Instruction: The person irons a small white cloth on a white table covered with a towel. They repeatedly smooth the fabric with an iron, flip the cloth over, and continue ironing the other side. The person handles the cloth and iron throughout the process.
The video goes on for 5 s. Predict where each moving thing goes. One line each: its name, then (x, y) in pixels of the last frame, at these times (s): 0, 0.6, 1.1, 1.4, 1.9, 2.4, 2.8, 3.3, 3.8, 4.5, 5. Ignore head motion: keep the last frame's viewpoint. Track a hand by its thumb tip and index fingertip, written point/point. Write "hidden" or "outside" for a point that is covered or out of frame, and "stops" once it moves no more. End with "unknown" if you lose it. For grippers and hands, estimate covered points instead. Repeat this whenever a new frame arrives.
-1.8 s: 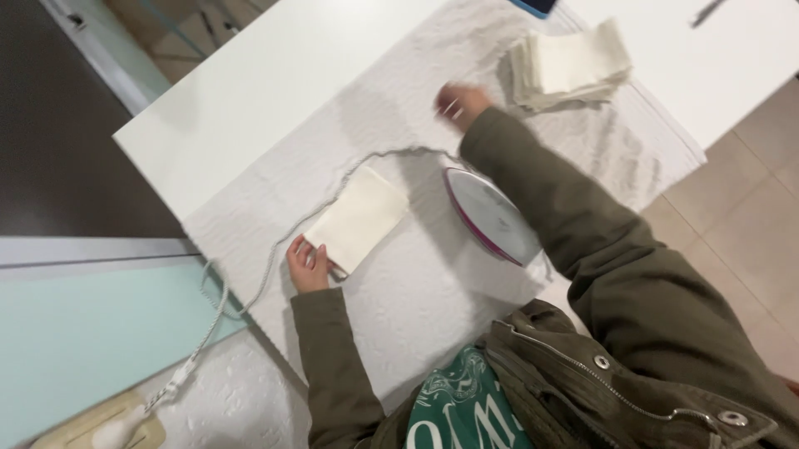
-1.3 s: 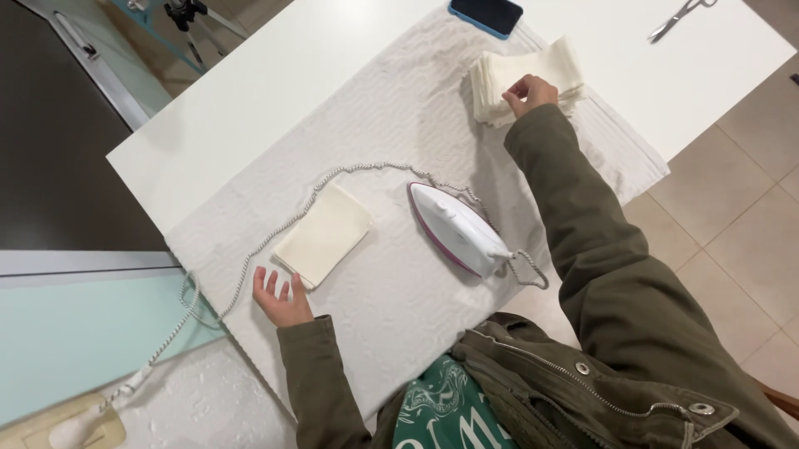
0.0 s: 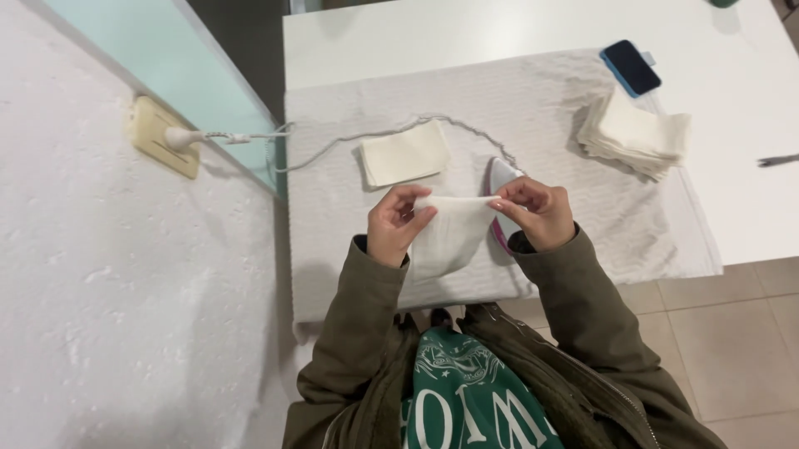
white and magenta iron: (507, 200) (507, 200) (507, 200) (507, 200) (499, 226) (448, 235) (427, 237) (419, 253) (408, 252) (408, 263) (397, 257)
small white cloth: (449, 231) (428, 233) (434, 225) (425, 236) (426, 243) (414, 258) (411, 262) (436, 222) stops
left hand: (432, 212)/(427, 192) (397, 232)/(397, 220) (401, 240)/(412, 241) (378, 255)/(377, 245) (394, 256)/(382, 253) (394, 265)/(391, 263) (391, 264)/(387, 265) (370, 259)/(366, 255) stops
right hand: (495, 203)/(498, 202) (463, 222)/(464, 216) (441, 271)/(439, 264) (522, 207)/(531, 192) (494, 220)/(515, 220) (442, 228)/(459, 228) (423, 237)/(446, 239) (414, 256)/(438, 253) (405, 255)/(432, 255) (406, 267)/(431, 263) (399, 266)/(425, 264)

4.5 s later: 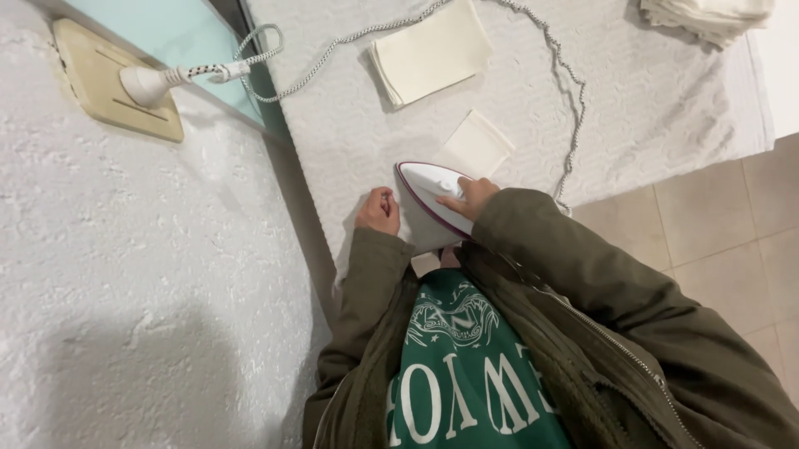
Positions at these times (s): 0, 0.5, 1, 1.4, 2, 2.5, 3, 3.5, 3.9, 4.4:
white and magenta iron: (439, 196) (427, 190) (440, 199) (432, 192) (435, 191) (444, 195) (442, 174) (456, 165) (463, 158) (474, 154)
left hand: (391, 197)/(388, 192) (394, 197)/(389, 195) (396, 200)/(391, 198) (396, 200)/(391, 199) (397, 198)/(392, 197) (396, 200)/(391, 200) (408, 206)/(408, 198) (421, 221)/(440, 207) (426, 218)/(436, 206) (459, 197)/(436, 163)
right hand: (436, 201)/(460, 192) (429, 200)/(454, 194) (434, 199)/(459, 188) (435, 196)/(462, 190) (435, 197)/(461, 191) (442, 198)/(467, 191) (443, 177)/(467, 176) (451, 158)/(476, 162) (460, 150)/(484, 154) (472, 146)/(495, 153)

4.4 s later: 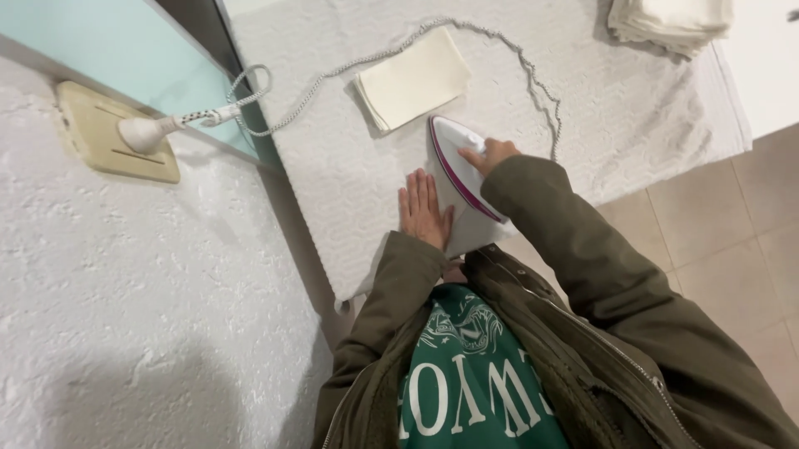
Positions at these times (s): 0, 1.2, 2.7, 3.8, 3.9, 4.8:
white and magenta iron: (464, 163) (531, 125) (494, 170) (420, 201) (411, 193) (432, 179)
small white cloth: (444, 191) (453, 178) (465, 203) (481, 200) stops
left hand: (453, 206)/(427, 175) (434, 229)/(436, 219) (394, 193)/(387, 192) (372, 194)/(369, 188) (372, 194)/(370, 187) (390, 201)/(387, 187)
right hand: (461, 156)/(486, 160) (481, 178)/(478, 155) (496, 169)/(517, 162) (418, 203)/(438, 196) (412, 199)/(433, 196) (430, 180)/(456, 180)

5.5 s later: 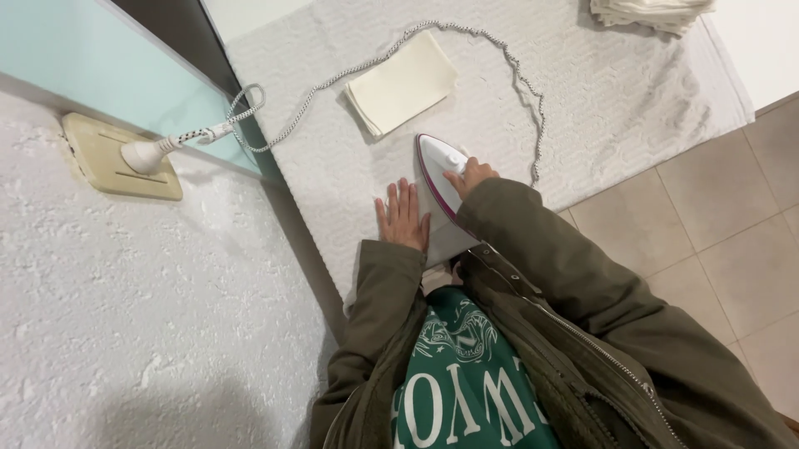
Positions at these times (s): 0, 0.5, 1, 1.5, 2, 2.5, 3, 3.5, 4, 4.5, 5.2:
white and magenta iron: (446, 176) (455, 165) (460, 161) (461, 162) (465, 168) (466, 164) (458, 160) (464, 161) (499, 166) (537, 125) (531, 144)
small white cloth: (428, 207) (428, 207) (428, 207) (428, 207) (428, 207) (428, 207) (428, 207) (428, 207) (428, 207) (470, 191) (479, 197)
left hand: (429, 214)/(411, 185) (429, 214)/(410, 185) (430, 215)/(412, 186) (429, 216)/(412, 186) (430, 216)/(412, 185) (429, 210)/(411, 181) (442, 198)/(429, 166) (441, 198)/(429, 167) (432, 218)/(419, 187) (419, 207)/(420, 182) (452, 166)/(449, 154)
right hand: (443, 171)/(466, 172) (453, 157)/(477, 162) (458, 153)/(483, 155) (457, 152)/(481, 156) (460, 153)/(484, 156) (464, 157)/(486, 159) (460, 161)/(484, 164) (462, 157)/(486, 163) (497, 155)/(521, 158) (534, 115)/(568, 90) (449, 209)/(450, 176)

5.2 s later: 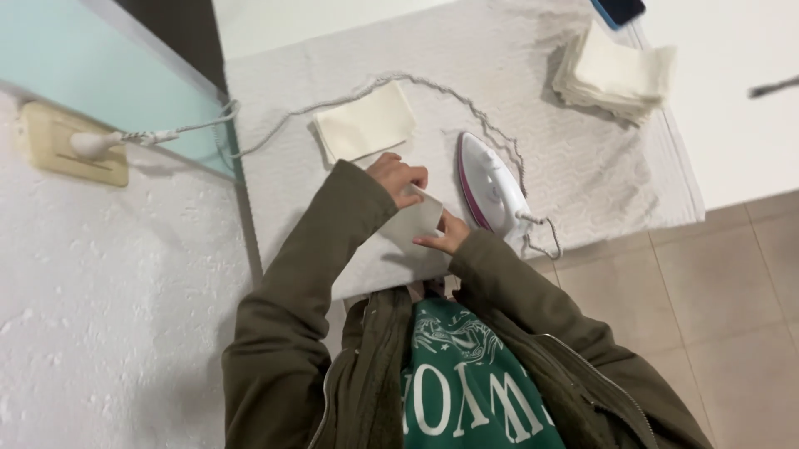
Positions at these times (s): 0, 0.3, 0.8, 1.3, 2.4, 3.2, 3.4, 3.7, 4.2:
white and magenta iron: (493, 188) (493, 188) (501, 191) (437, 202) (506, 193) stops
small white cloth: (412, 222) (389, 198) (405, 218) (395, 224) (406, 132) (381, 137) stops
small white cloth: (623, 69) (623, 69) (623, 69) (623, 69) (623, 69) (686, 30) (686, 27) (581, 83) (420, 254)
left hand: (418, 201)/(417, 190) (356, 189)/(347, 180) (372, 227)/(365, 221) (371, 231)/(363, 222) (364, 135)/(366, 132) (361, 159)/(349, 144) (374, 161)/(364, 142) (479, 160)/(467, 99) (396, 208)/(391, 200)
right hand: (417, 242)/(422, 212) (428, 209)/(434, 197) (497, 190)/(520, 180) (436, 204)/(459, 197) (437, 110)/(441, 99) (620, 80)/(633, 76) (643, 56)/(652, 54) (559, 111)/(563, 104) (457, 254)/(454, 245)

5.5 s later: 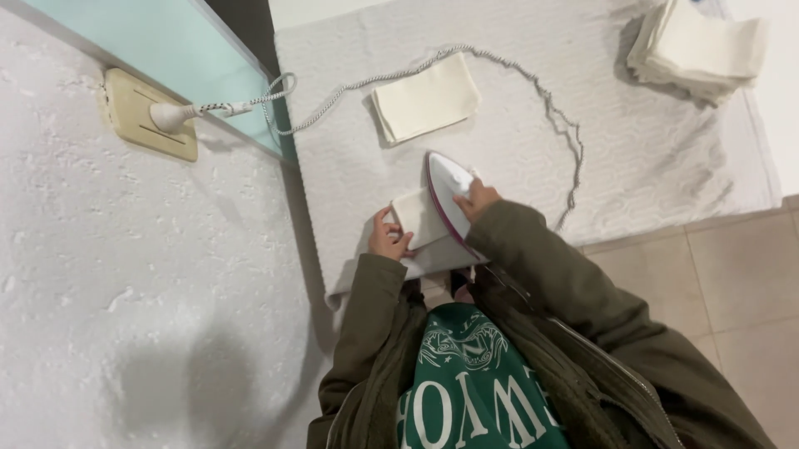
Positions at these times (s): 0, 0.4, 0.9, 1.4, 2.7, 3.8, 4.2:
white and magenta iron: (453, 197) (437, 201) (428, 211) (424, 203) (414, 207) (427, 211) (429, 217)
small white cloth: (421, 217) (471, 202) stops
left hand: (409, 232)/(387, 207) (378, 224)/(375, 210) (375, 228)/(379, 215) (377, 232)/(379, 217) stops
right hand: (454, 197)/(471, 192) (434, 199)/(457, 197) (424, 210)/(445, 205) (417, 200)/(441, 199) (411, 202)/(434, 199) (422, 209)/(445, 209) (425, 212)/(450, 211)

